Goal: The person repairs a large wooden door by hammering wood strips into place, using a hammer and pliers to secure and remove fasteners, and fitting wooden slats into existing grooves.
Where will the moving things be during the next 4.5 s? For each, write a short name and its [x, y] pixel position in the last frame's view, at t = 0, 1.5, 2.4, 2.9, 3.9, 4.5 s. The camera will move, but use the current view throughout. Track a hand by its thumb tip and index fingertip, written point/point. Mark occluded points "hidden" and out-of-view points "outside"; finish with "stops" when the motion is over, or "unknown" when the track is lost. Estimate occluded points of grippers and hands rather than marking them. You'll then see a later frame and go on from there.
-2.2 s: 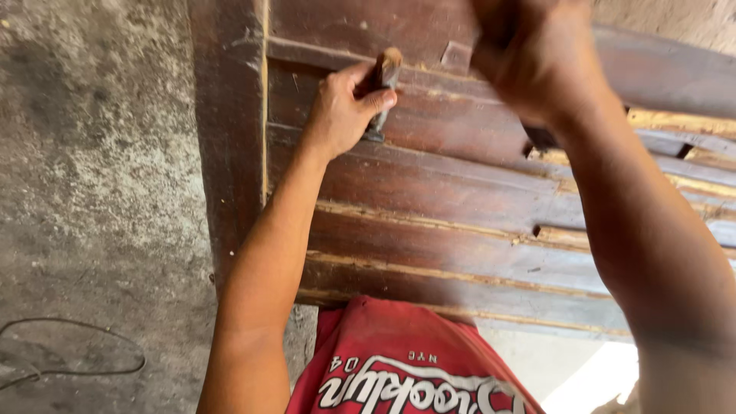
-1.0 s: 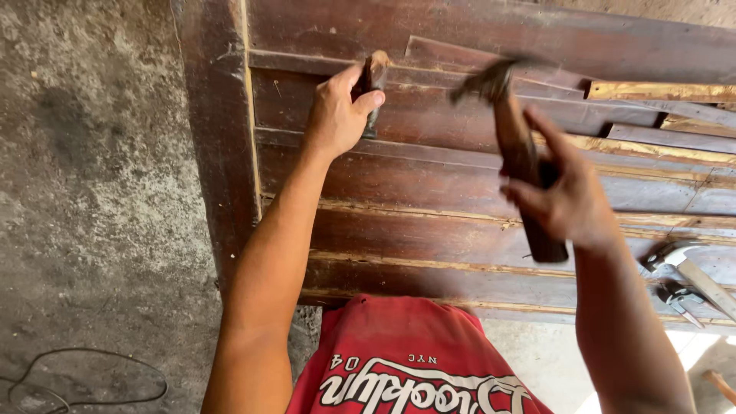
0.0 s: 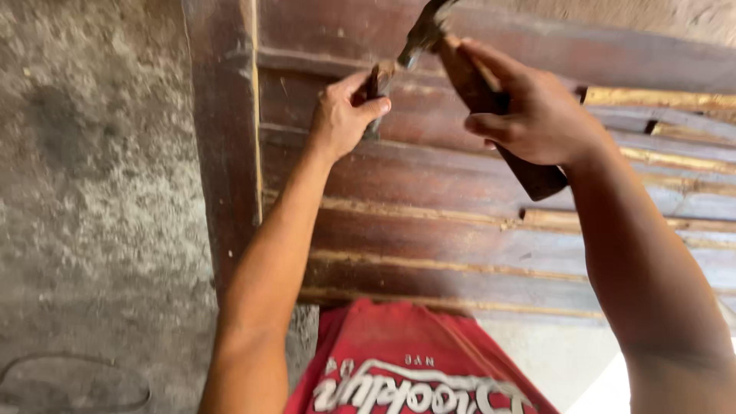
claw hammer with dark wooden handle: [481, 98] [473, 156] [472, 169] [469, 169] [456, 158] [463, 158]
short chisel with wooden handle: [377, 98] [402, 148] [313, 182] [357, 196] [395, 186] [396, 186]
left hand: [389, 101]/[380, 69] [391, 143]/[393, 145] [312, 165]/[310, 167] [356, 201]/[331, 200] [407, 200]/[393, 205] [407, 203]/[391, 195]
right hand: [472, 129]/[470, 46] [469, 166]/[471, 133] [461, 192]/[466, 166] [462, 180]/[470, 151] [454, 174]/[446, 152] [453, 174]/[449, 153]

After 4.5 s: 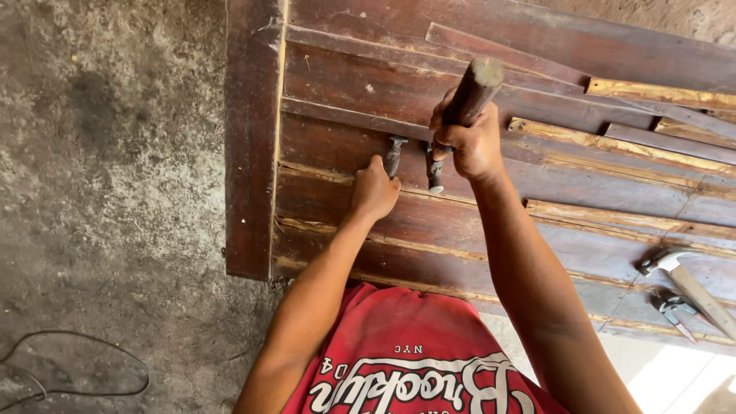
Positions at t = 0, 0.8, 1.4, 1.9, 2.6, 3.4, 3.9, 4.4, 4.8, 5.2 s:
claw hammer with dark wooden handle: [457, 121] [429, 111] [449, 110] [529, 220] [423, 207] [407, 219] [397, 218] [412, 217] [413, 215] [397, 224]
short chisel with wooden handle: [391, 162] [397, 159] [388, 158] [389, 160] [366, 162] [373, 169] [369, 173] [363, 164] [360, 166] [364, 172]
left hand: [401, 180]/[386, 171] [404, 176]/[391, 167] [388, 184]/[389, 173] [398, 171]/[375, 170] [367, 184]/[354, 179] [377, 193]/[371, 189] [377, 190]/[358, 177] [366, 183]/[349, 170] [361, 186]/[351, 189] [363, 190]/[346, 191]
right hand: [446, 137]/[444, 115] [409, 97]/[423, 90] [434, 108]/[442, 92] [525, 243]/[539, 213] [392, 225]/[430, 205] [389, 241]/[423, 207] [390, 239]/[436, 206] [385, 245]/[419, 204] [382, 240]/[424, 205] [380, 236]/[428, 210]

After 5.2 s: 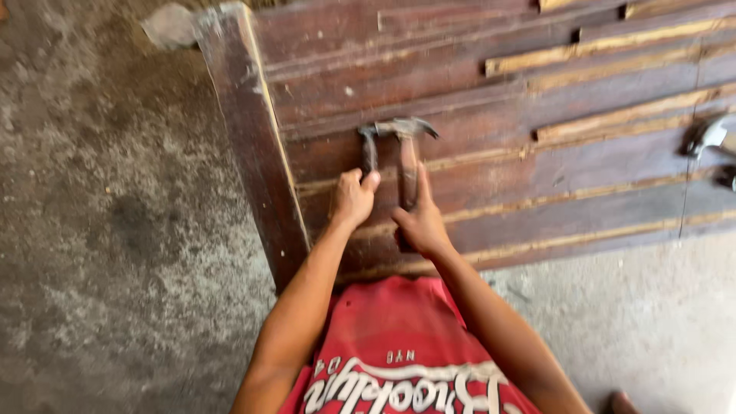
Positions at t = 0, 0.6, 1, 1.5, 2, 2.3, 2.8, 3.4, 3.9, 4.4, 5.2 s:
claw hammer with dark wooden handle: [408, 178] [474, 200] [436, 206] [436, 206] [436, 206] [436, 206] [436, 206] [436, 206] [436, 206] [436, 206] [443, 206]
short chisel with wooden handle: [369, 156] [370, 154] [334, 206] [364, 161] [349, 172] [353, 153] [365, 143] [369, 143] [371, 140] [375, 142] [380, 145]
left hand: [375, 172]/[362, 182] [373, 175]/[356, 141] [349, 231]/[340, 196] [384, 190]/[372, 161] [353, 195]/[340, 173] [359, 172]/[335, 152] [372, 146]/[359, 153] [368, 156]/[364, 151] [375, 157]/[371, 154] [381, 163]/[377, 157] [383, 158]/[372, 156]
right hand: [403, 203]/[432, 150] [464, 230]/[473, 215] [454, 206]/[463, 188] [420, 98]/[418, 87] [432, 110]/[425, 96] [436, 108]/[429, 91] [431, 103]/[427, 85] [438, 101]/[432, 85] [432, 99]/[428, 89] [447, 93]/[428, 87] [440, 246]/[460, 196]

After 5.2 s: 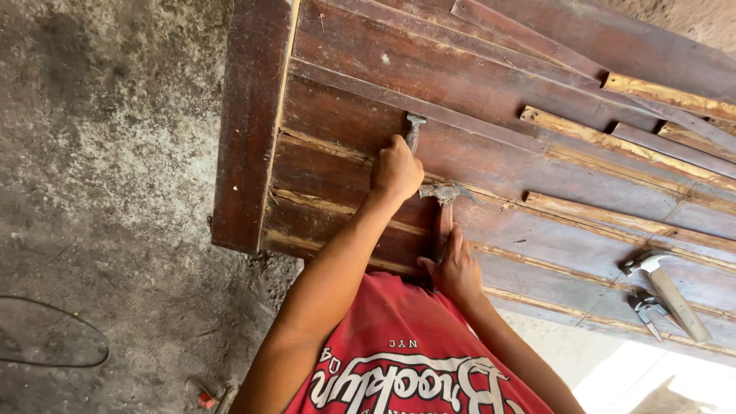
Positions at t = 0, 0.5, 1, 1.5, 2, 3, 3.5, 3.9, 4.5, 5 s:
claw hammer with dark wooden handle: [444, 230] [505, 215] [459, 144] [447, 141] [439, 137] [473, 130] [436, 139] [426, 143] [416, 119] [421, 89]
short chisel with wooden handle: [412, 138] [386, 206] [400, 206] [400, 206] [400, 206] [400, 206] [391, 208] [365, 185] [321, 45] [346, 33]
left hand: [411, 154]/[401, 146] [381, 212]/[383, 181] [372, 111]/[363, 88] [374, 114]/[363, 91] [375, 112]/[364, 93] [378, 119]/[370, 101] [406, 209]/[396, 187] [358, 169]/[369, 161] [328, 56]/[319, 23] [358, 41]/[349, 18]
right hand: [418, 260]/[458, 225] [483, 236]/[487, 207] [439, 162]/[471, 142] [436, 159]/[465, 140] [430, 155]/[460, 143] [462, 154]/[478, 143] [414, 160]/[433, 147] [406, 167]/[438, 135] [413, 155]/[423, 87] [431, 134]/[424, 75]

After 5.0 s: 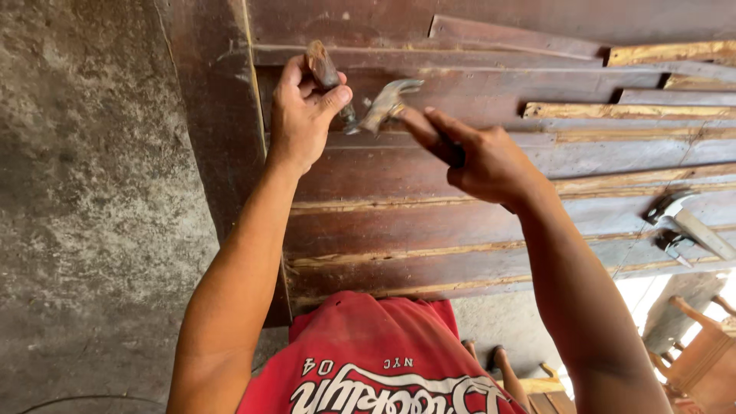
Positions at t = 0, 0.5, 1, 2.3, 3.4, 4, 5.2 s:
claw hammer with dark wooden handle: [439, 140] [504, 117] [477, 19] [480, 44] [400, 174] [415, 172] [448, 7]
short chisel with wooden handle: [330, 85] [365, 83] [369, 79] [368, 71] [372, 76] [372, 71] [361, 71]
left hand: [346, 91]/[328, 66] [380, 94]/[361, 64] [385, 89]/[360, 57] [383, 85]/[361, 58] [386, 84]/[372, 43] [388, 81]/[377, 52] [376, 73]/[362, 70]
right hand: [454, 172]/[432, 108] [492, 139]/[508, 87] [466, 56]/outside [482, 80]/outside [387, 173]/[416, 116] [398, 188]/[413, 144] [483, 4]/outside

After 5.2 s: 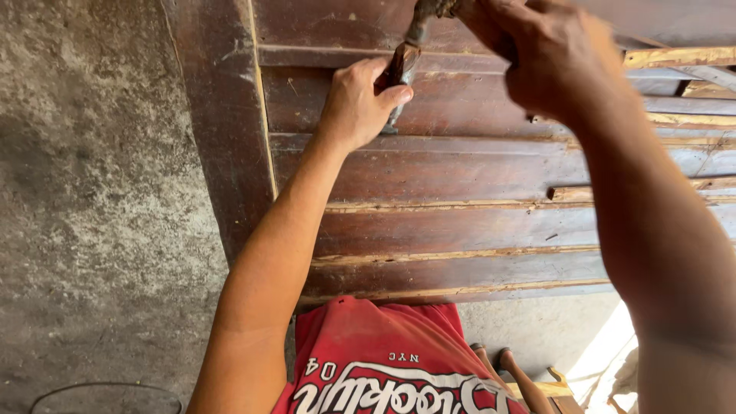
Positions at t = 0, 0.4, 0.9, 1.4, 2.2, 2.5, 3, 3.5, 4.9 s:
claw hammer with dark wooden handle: [495, 29] [509, 13] [520, 154] [497, 179] [453, 185] [455, 179] [444, 184] [439, 187] [437, 182]
short chisel with wooden handle: [398, 85] [399, 81] [415, 93] [418, 76] [427, 95] [398, 73] [385, 91] [398, 106] [384, 86]
left hand: [413, 88]/[398, 84] [413, 92]/[393, 84] [425, 111]/[405, 91] [429, 83]/[411, 73] [436, 105]/[420, 81] [413, 86]/[402, 43] [399, 102]/[381, 68] [410, 127]/[398, 98] [406, 87]/[378, 82]
right hand: [531, 27]/[506, 10] [549, 37]/[515, 16] [503, 182]/[503, 119] [479, 200]/[487, 159] [434, 183]/[455, 148] [435, 186]/[451, 156] [421, 196]/[439, 156] [425, 192]/[447, 145] [417, 194]/[445, 149]

